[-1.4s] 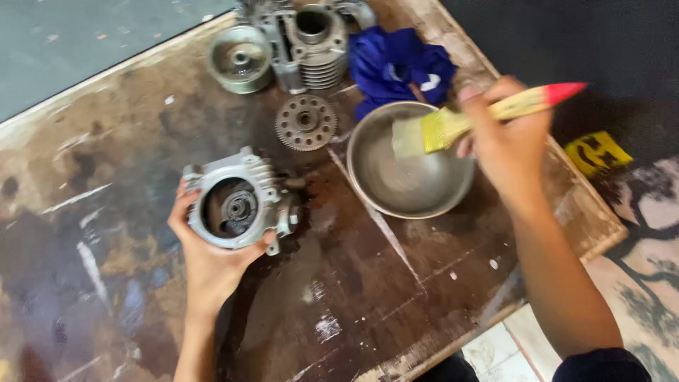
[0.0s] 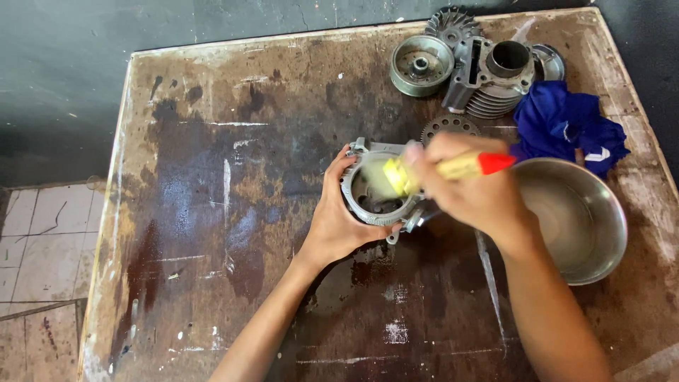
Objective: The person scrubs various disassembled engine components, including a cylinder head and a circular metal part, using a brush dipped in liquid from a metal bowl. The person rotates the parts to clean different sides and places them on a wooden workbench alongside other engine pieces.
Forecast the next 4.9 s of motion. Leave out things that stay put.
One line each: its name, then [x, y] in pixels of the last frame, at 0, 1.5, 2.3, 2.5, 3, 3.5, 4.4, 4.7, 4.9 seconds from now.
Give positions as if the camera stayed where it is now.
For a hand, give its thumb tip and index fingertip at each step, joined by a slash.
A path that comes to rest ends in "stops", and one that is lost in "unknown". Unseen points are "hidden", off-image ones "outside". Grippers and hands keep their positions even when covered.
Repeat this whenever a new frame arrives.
yellow paintbrush with red tip: [437, 171] [499, 197] [488, 238] [490, 256] [498, 207] [473, 236] [459, 259] [473, 232] [480, 260]
left hand: [398, 231]/[354, 155] [398, 227]/[357, 166] [397, 228]/[357, 170] stops
right hand: [410, 155]/[432, 182] [488, 177]/[488, 196] [477, 230]/[486, 238] [472, 232]/[484, 253] [480, 184]/[484, 198] [452, 233]/[466, 243] [425, 262]/[453, 267] [443, 219]/[458, 228] [452, 256]/[474, 271]

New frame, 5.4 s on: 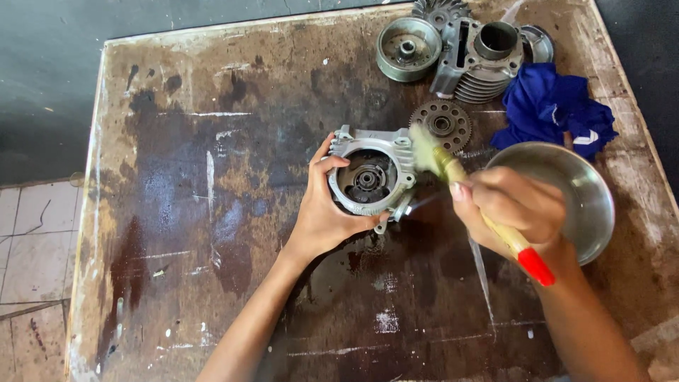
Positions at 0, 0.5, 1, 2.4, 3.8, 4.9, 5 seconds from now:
yellow paintbrush with red tip: [480, 202] [450, 245] [472, 245] [405, 177] [420, 200] [413, 193] [429, 166]
left hand: [386, 218]/[344, 160] [385, 221]/[347, 162] [379, 222]/[345, 163] [390, 222]/[308, 133] [391, 223]/[327, 134] stops
right hand: [456, 184]/[468, 195] [428, 244]/[440, 253] [439, 232]/[467, 250] [374, 170]/[396, 183] [393, 195]/[425, 205] [380, 190]/[404, 204] [405, 146]/[425, 170]

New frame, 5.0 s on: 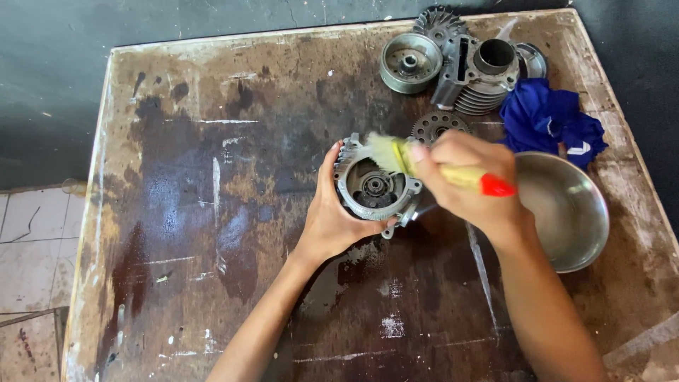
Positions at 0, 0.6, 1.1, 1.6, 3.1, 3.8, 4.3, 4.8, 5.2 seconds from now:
silver engine cylinder head: [378, 183] [372, 181] [373, 181] [374, 180] [378, 165] [378, 190] [372, 188] [363, 191] [372, 196]
yellow paintbrush with red tip: [438, 170] [412, 193] [435, 167] [419, 179] [607, 143] [590, 149] [626, 190] [635, 202] [517, 184]
left hand: [393, 224]/[333, 140] [388, 223]/[331, 141] [389, 220]/[334, 139] [390, 224]/[332, 140] [365, 135]/[357, 162] [351, 175]/[350, 201] [349, 185]/[353, 191] [334, 192]/[335, 198] [352, 200]/[347, 191]
right hand: [416, 150]/[434, 173] [385, 191]/[414, 200] [407, 154]/[438, 175] [394, 175]/[416, 190] [581, 102]/[584, 143] [570, 111]/[576, 151] [607, 164]/[613, 194] [629, 178]/[630, 197] [519, 161]/[523, 181]

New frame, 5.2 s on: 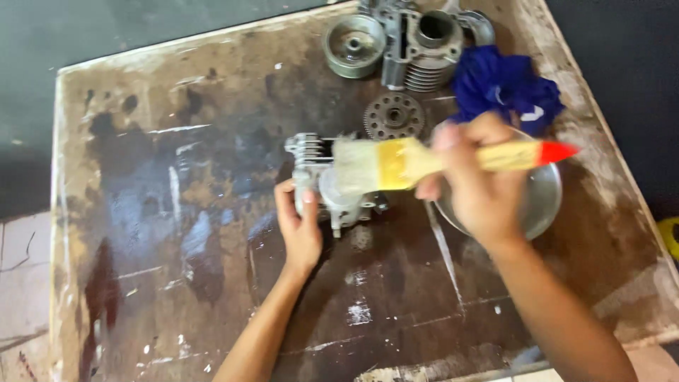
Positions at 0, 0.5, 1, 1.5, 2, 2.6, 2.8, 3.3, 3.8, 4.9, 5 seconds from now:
silver engine cylinder head: [331, 186] [342, 182] [343, 183] [343, 177] [342, 179] [330, 186] stops
yellow paintbrush with red tip: [451, 160] [401, 165] [378, 158] [381, 216] [434, 182] [440, 227] [437, 176] [433, 229] [443, 215] [442, 234] [444, 190]
left hand: [310, 192]/[306, 184] [338, 205]/[315, 179] [336, 208]/[317, 179] [328, 208]/[314, 184] [328, 205]/[315, 179] [298, 190]/[310, 191] [294, 191]/[311, 185] [296, 191]/[310, 190] [296, 192]/[309, 191] [299, 187]/[290, 174] [328, 190]/[315, 166]
right hand: [448, 136]/[457, 156] [379, 141]/[390, 159] [353, 151]/[373, 168] [349, 209]/[388, 223] [412, 160]/[425, 176] [422, 230]/[439, 241] [420, 159]/[425, 180] [396, 227]/[428, 239] [411, 206]/[418, 216] [414, 212]/[436, 233] [424, 165]/[441, 189]

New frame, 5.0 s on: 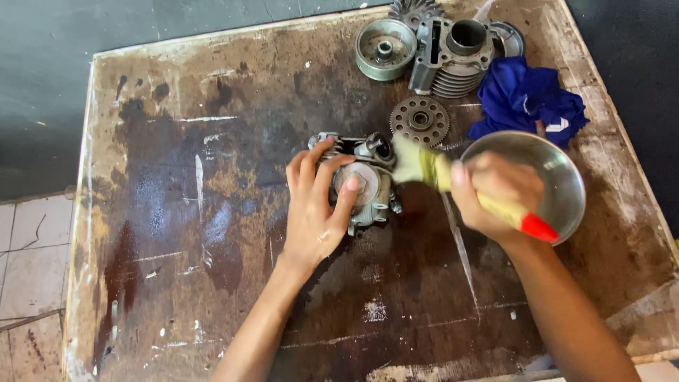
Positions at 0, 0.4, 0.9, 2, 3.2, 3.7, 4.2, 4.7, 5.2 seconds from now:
yellow paintbrush with red tip: [473, 189] [479, 179] [455, 210] [477, 202] [422, 180] [395, 136] [411, 193] [448, 167] [433, 175]
left hand: [357, 182]/[347, 159] [391, 196]/[354, 152] [363, 175]/[332, 141] [366, 213]/[328, 161] [372, 226]/[334, 155] [373, 229]/[334, 154] [371, 231]/[335, 155] stops
right hand: [455, 163]/[469, 188] [459, 151]/[470, 179] [432, 192]/[448, 208] [451, 182]/[468, 207] [398, 158]/[423, 188] [374, 128]/[403, 148] [377, 180]/[409, 199] [418, 148]/[428, 170] [408, 163]/[441, 193]

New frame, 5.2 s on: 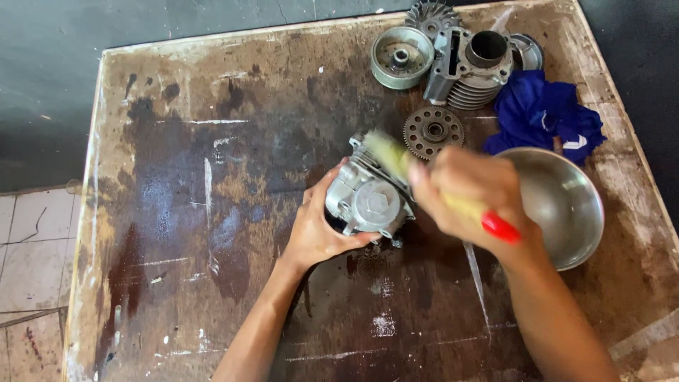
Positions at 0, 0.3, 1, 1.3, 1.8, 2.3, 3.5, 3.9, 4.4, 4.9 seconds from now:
silver engine cylinder head: [370, 192] [371, 191] [359, 187] [352, 179] stops
yellow paintbrush with red tip: [441, 188] [453, 194] [474, 191] [468, 192] [458, 185] [460, 238] [464, 219] [459, 202] [573, 197] [615, 184]
left hand: [375, 241]/[337, 167] [375, 239]/[337, 165] [367, 229]/[323, 157] [362, 216]/[310, 152] [365, 220]/[313, 155] stops
right hand: [417, 174]/[449, 206] [424, 170]/[444, 198] [445, 161]/[466, 190] [442, 167]/[461, 188] [437, 176]/[447, 191] [422, 229]/[465, 246] [438, 204]/[468, 229] [434, 183]/[449, 209] [544, 166]/[552, 193] [595, 160]/[594, 184]

